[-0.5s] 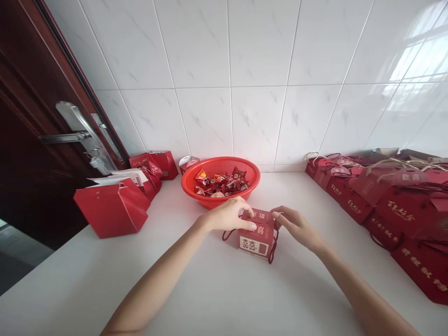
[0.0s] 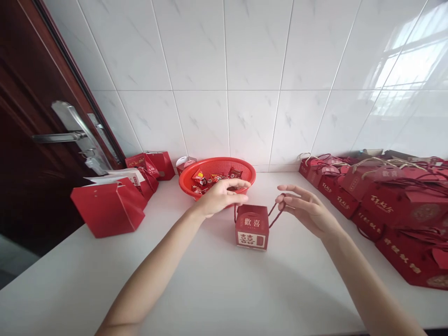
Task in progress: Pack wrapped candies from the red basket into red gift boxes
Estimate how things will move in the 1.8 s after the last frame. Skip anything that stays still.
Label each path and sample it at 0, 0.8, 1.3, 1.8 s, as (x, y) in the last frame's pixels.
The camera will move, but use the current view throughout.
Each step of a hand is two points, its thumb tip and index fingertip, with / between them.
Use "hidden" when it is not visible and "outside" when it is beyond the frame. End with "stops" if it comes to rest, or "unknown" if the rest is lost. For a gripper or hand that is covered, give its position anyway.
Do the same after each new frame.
red gift box with white label: (252, 227) (253, 225) (260, 222) (267, 221)
left hand: (248, 200)/(250, 189) (261, 202)/(263, 184) (260, 215)/(256, 204) (269, 212)/(266, 208)
right hand: (283, 198)/(279, 190) (252, 200)/(253, 191) (258, 197)/(256, 188) (262, 199)/(261, 188)

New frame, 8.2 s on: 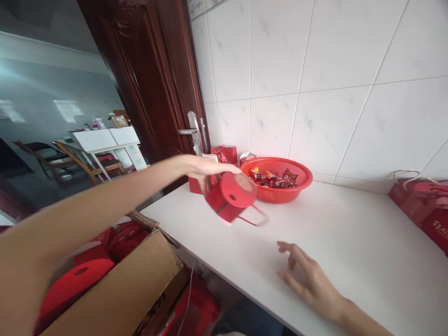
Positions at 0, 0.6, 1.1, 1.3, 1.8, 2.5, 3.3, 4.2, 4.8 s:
red arched gift box with gold round emblem: (230, 195) (286, 217) (287, 218) (284, 220) (280, 223) (281, 223) (273, 220) (270, 219) (272, 215)
left hand: (242, 177)/(232, 183) (282, 190)/(276, 202) (293, 201)/(287, 208) (291, 201)/(286, 206) (271, 203)/(287, 206) (270, 212)/(281, 195) (262, 210)/(274, 194) (264, 205)/(263, 194) (264, 201)/(262, 191)
right hand: (282, 268)/(276, 247) (301, 233)/(306, 213) (298, 214)/(295, 209) (295, 218)/(292, 220) (280, 208)/(287, 221) (292, 211)/(292, 212) (282, 227)/(284, 219) (283, 216)/(281, 202) (284, 203)/(285, 195)

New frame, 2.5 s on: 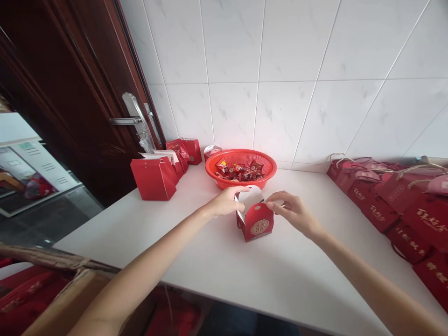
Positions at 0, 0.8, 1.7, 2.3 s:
red arched gift box with gold round emblem: (255, 218) (247, 217) (244, 216) (245, 211)
left hand: (244, 210)/(252, 189) (235, 209)/(245, 189) (237, 204)/(234, 190) (236, 199)/(233, 187)
right hand: (266, 204)/(265, 205) (258, 224)/(258, 214) (257, 211)/(253, 196) (256, 197)/(255, 188)

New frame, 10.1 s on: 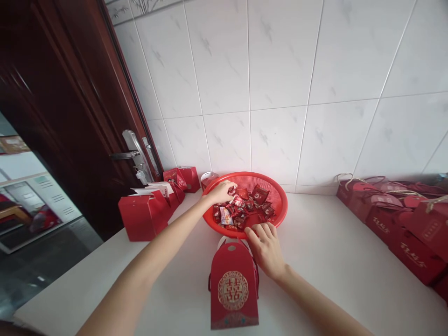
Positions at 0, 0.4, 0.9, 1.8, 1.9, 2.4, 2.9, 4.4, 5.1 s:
red arched gift box with gold round emblem: (234, 285) (234, 285) (234, 285) (234, 285) (234, 285) (230, 273) (268, 255) (262, 252) (257, 251)
red plastic basket of candies: (245, 204) (248, 203) (252, 189) (257, 182) (256, 182) (256, 182) (256, 182) (256, 182) (255, 191)
left hand: (230, 197)/(237, 190) (217, 195)/(214, 180) (217, 194)/(213, 183) (224, 189)/(212, 180) (222, 191)/(214, 184) (239, 256)/(241, 245) (260, 258)/(264, 257) (256, 245)/(254, 227) (232, 205)/(226, 199)
right hand: (251, 233)/(244, 231) (246, 240)/(239, 237) (261, 226)/(255, 226) (262, 225)/(256, 219) (264, 226)/(258, 220) (259, 244)/(254, 241) (265, 241)/(272, 214) (286, 231)/(271, 235) (273, 212)/(273, 216)

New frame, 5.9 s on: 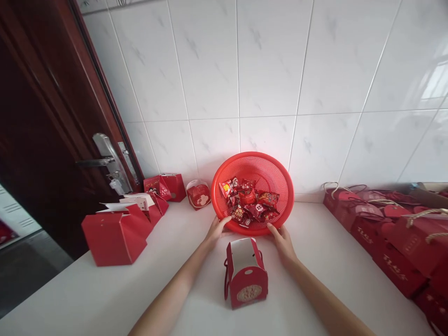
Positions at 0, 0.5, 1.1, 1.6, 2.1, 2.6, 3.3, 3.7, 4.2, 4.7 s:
red and white wrapped candy: hidden hidden hidden hidden (246, 213) (260, 224) (264, 239) stops
left hand: (232, 216)/(229, 215) (222, 211)/(223, 212) (246, 262)/(253, 263) (240, 221)/(246, 221) (249, 224)/(252, 223) (260, 223)/(261, 218) (242, 218)/(241, 204) (241, 210)/(239, 197) (246, 210)/(247, 200) (245, 211)/(251, 208)
right hand: (268, 222)/(268, 221) (284, 227)/(288, 236) (268, 254)/(260, 249) (270, 253)/(260, 248) (267, 247)/(262, 251) (265, 224)/(264, 230) (263, 231)/(266, 244) (263, 230)/(266, 242) (263, 235)/(265, 241) (262, 235)/(264, 241)

